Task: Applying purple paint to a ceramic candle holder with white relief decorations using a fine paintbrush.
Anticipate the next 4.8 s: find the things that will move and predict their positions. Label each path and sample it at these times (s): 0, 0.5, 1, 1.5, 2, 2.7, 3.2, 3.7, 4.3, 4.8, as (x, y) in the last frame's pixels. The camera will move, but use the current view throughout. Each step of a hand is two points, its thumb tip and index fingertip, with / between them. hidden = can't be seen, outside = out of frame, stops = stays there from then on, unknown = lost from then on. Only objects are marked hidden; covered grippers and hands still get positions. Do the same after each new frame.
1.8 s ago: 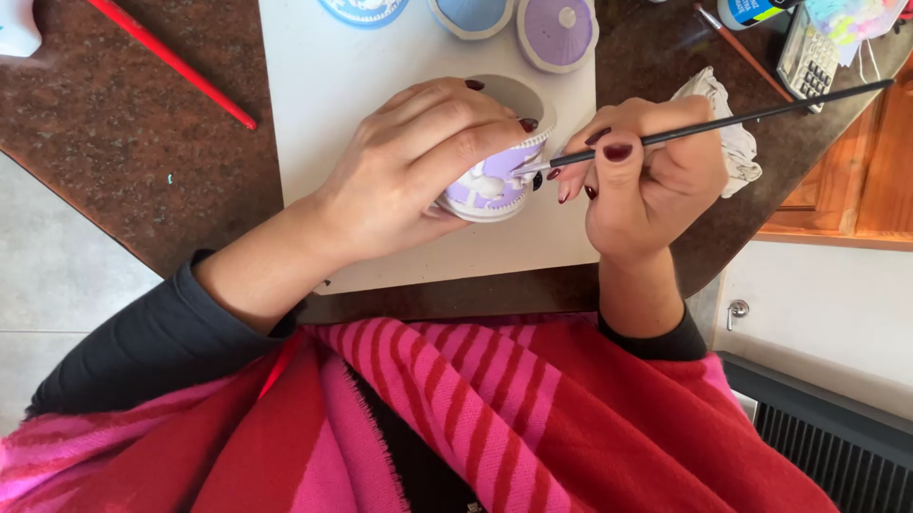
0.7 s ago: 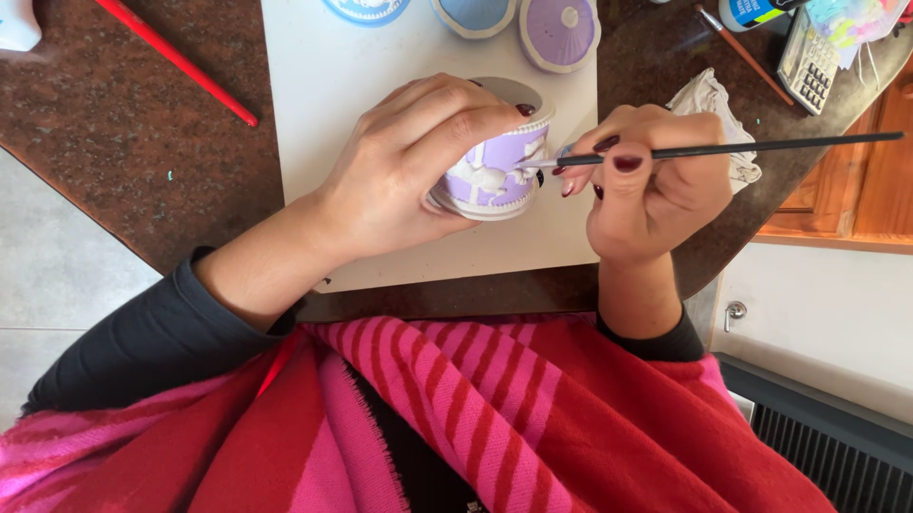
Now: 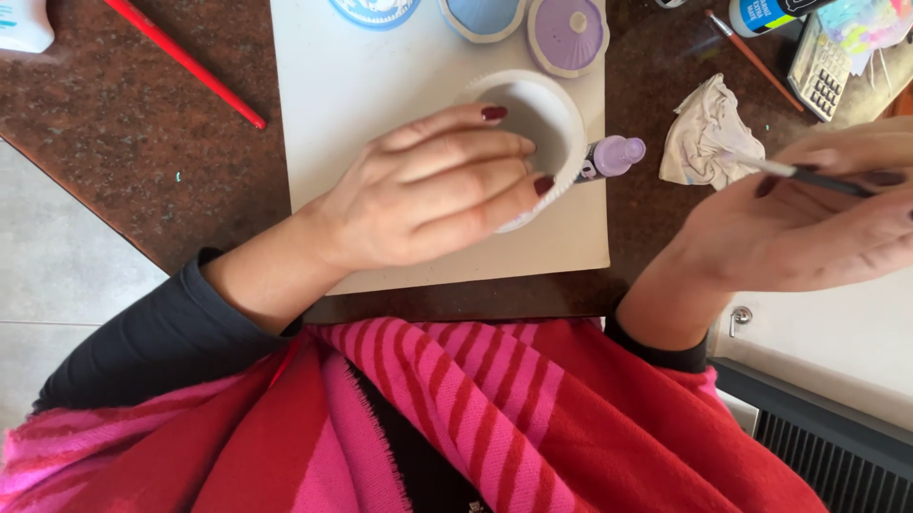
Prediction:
purple ceramic candle holder with white horse relief: (519, 148) (502, 151) (506, 150) (504, 164) (502, 167) (500, 167) (502, 167) (502, 166) (507, 161) (503, 153)
fine black paintbrush: (849, 188) (813, 142) (787, 131) (752, 145) (725, 155) (719, 148) (721, 148) (727, 153) (746, 159) (716, 146)
left hand: (507, 200)/(532, 186) (509, 196)/(525, 132) (508, 190)/(531, 116) (507, 201)/(532, 120) (508, 204)/(534, 123) (500, 205)/(533, 123) (501, 206)/(535, 122) (502, 205)/(529, 127) (508, 206)/(517, 121) (510, 199)/(512, 117)
right hand: (878, 207)/(879, 173) (793, 137)/(766, 139) (718, 122)/(702, 122) (684, 151)/(669, 139) (639, 151)/(632, 140) (631, 148)/(623, 139) (636, 148)/(629, 140) (639, 152)/(632, 140) (721, 157)/(685, 153) (684, 139)/(661, 130)

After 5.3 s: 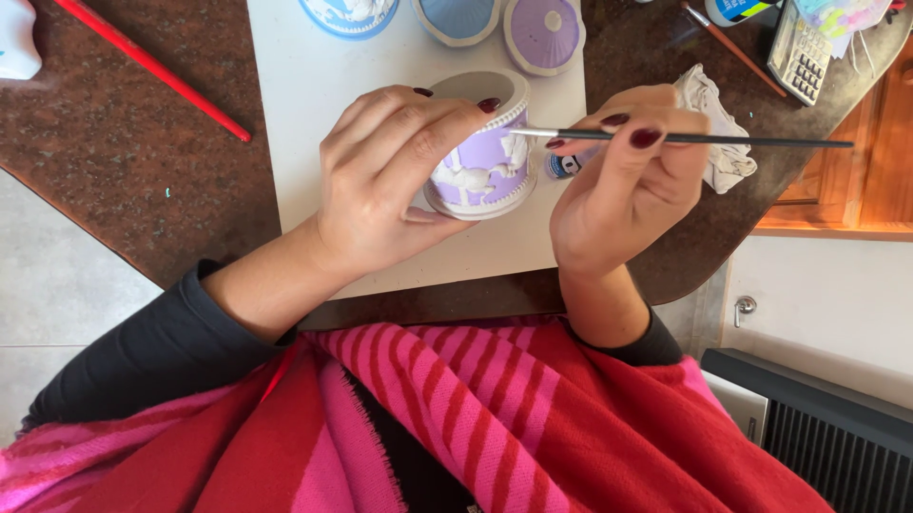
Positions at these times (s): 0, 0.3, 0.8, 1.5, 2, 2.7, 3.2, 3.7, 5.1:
purple ceramic candle holder with white horse relief: (478, 150) (480, 148) (470, 142) (471, 142) (470, 139) (478, 141) (474, 157) (476, 154) (411, 134)
fine black paintbrush: (680, 137) (689, 134) (588, 260) (594, 265) (580, 265) (775, 166) (787, 96) (789, 101) (615, 255)
left hand: (488, 194)/(479, 112) (492, 192)/(482, 113) (486, 189)/(478, 107) (494, 183)/(477, 106) (484, 185)/(473, 106) (483, 188)/(471, 90) (474, 201)/(475, 112) (469, 197)/(474, 106) (450, 194)/(381, 109)
right hand: (652, 127)/(637, 115) (663, 124)/(642, 117) (542, 236)/(569, 209) (535, 237)/(564, 209) (524, 245)/(554, 213) (764, 181)/(760, 173) (724, 110)/(701, 106) (710, 115)/(689, 113) (511, 198)/(532, 182)

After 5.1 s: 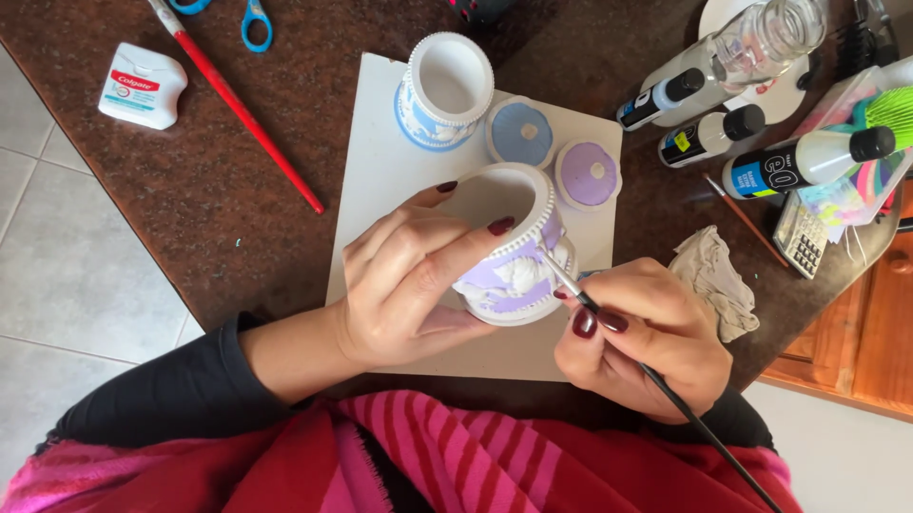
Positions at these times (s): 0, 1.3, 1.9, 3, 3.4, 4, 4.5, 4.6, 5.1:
purple ceramic candle holder with white horse relief: (506, 245) (511, 249) (512, 255) (511, 258) (514, 257) (519, 255) (544, 270) stops
fine black paintbrush: (659, 382) (661, 385) (731, 340) (707, 320) (706, 325) (837, 272) (827, 275) (804, 267) (804, 264)
left hand: (519, 295)/(498, 227) (526, 301)/(507, 230) (525, 309)/(499, 227) (527, 311)/(500, 224) (530, 309)/(502, 224) (521, 302)/(505, 209) (524, 307)/(556, 227) (525, 304)/(557, 227) (527, 298)/(560, 219)
right hand: (572, 311)/(598, 305) (566, 311)/(596, 318) (650, 314)/(686, 306) (597, 257)/(611, 262) (597, 262)/(607, 271) (782, 263)/(791, 254) (743, 264)/(727, 262) (725, 261)/(711, 261) (718, 256)/(705, 258)

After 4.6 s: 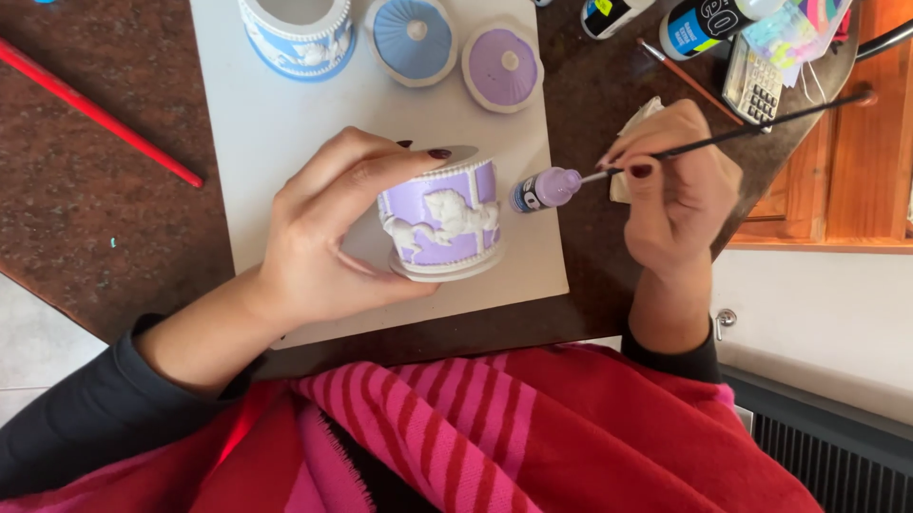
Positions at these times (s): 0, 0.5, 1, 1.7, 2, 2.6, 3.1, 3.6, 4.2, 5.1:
purple ceramic candle holder with white horse relief: (439, 214) (440, 207) (445, 251) (439, 263) stops
fine black paintbrush: (725, 137) (724, 134) (690, 137) (576, 121) (585, 117) (592, 122) (598, 118) (606, 121) (605, 141) (605, 149)
left hand: (436, 257)/(433, 163) (435, 250)/(433, 153) (438, 298)/(443, 194) (430, 308)/(438, 205) (430, 308)/(438, 205) (426, 307)/(438, 205) (427, 307)/(440, 205) (429, 305)/(441, 204) (440, 302)/(437, 213) (437, 302)/(442, 212)
right hand: (640, 152)/(630, 155) (631, 149)/(622, 153) (661, 177)/(655, 139) (484, 214)/(506, 179) (491, 205)/(511, 170) (485, 218)/(506, 181) (488, 211)/(510, 175) (496, 208)/(515, 169) (539, 206)/(540, 162) (530, 205)/(521, 181)

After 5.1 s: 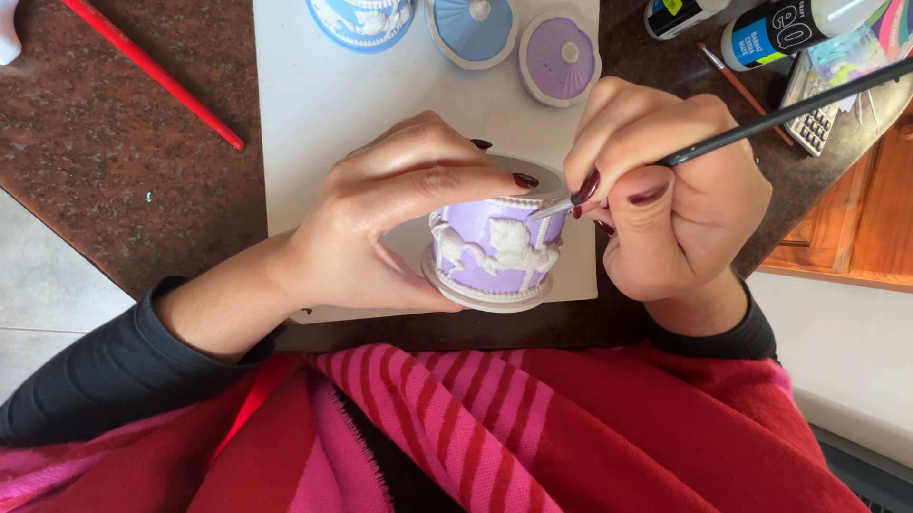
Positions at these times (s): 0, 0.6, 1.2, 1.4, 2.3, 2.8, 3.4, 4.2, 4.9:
purple ceramic candle holder with white horse relief: (496, 235) (496, 234) (502, 194) stops
fine black paintbrush: (728, 138) (730, 148) (690, 361) (664, 360) (647, 338) (658, 342) (659, 340) (666, 348) (657, 339)
left hand: (483, 282)/(512, 189) (493, 277)/(514, 183) (509, 259)/(508, 179) (520, 254)/(513, 183) stops
right hand: (637, 190)/(612, 164) (647, 192)/(624, 170) (635, 296)/(666, 299) (604, 287)/(638, 304) (594, 273)/(611, 282) (594, 269)/(611, 278) (586, 272)/(606, 281) (592, 269)/(618, 279) (587, 263)/(609, 272)

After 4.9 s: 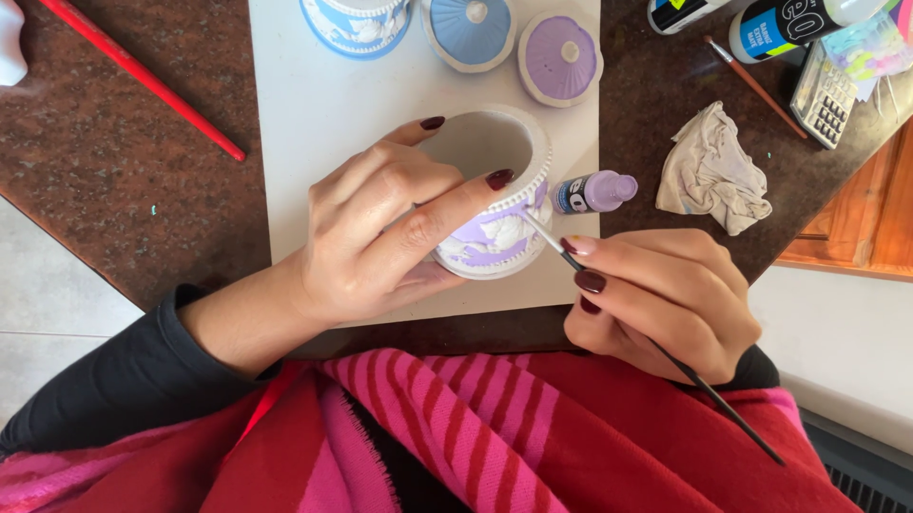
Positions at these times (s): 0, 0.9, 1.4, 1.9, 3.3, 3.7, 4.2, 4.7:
purple ceramic candle holder with white horse relief: (486, 192) (461, 182) (459, 184) (481, 169) (465, 202) stops
fine black paintbrush: (652, 339) (599, 320) (598, 308) (632, 246) (761, 154) (773, 173) (618, 354) (598, 338)
left hand: (509, 250)/(497, 183) (478, 224)/(480, 139) (480, 228)/(480, 139) (491, 218)/(445, 102) (425, 247)/(452, 208) (425, 254)/(451, 218) (429, 260)/(456, 239) unknown
right hand: (580, 262)/(601, 271) (558, 252)/(551, 272) (557, 245)/(545, 259) (582, 228)/(622, 162) (709, 151)/(673, 165) (766, 181)/(746, 178) (570, 309)/(588, 302) (552, 301)/(567, 292)

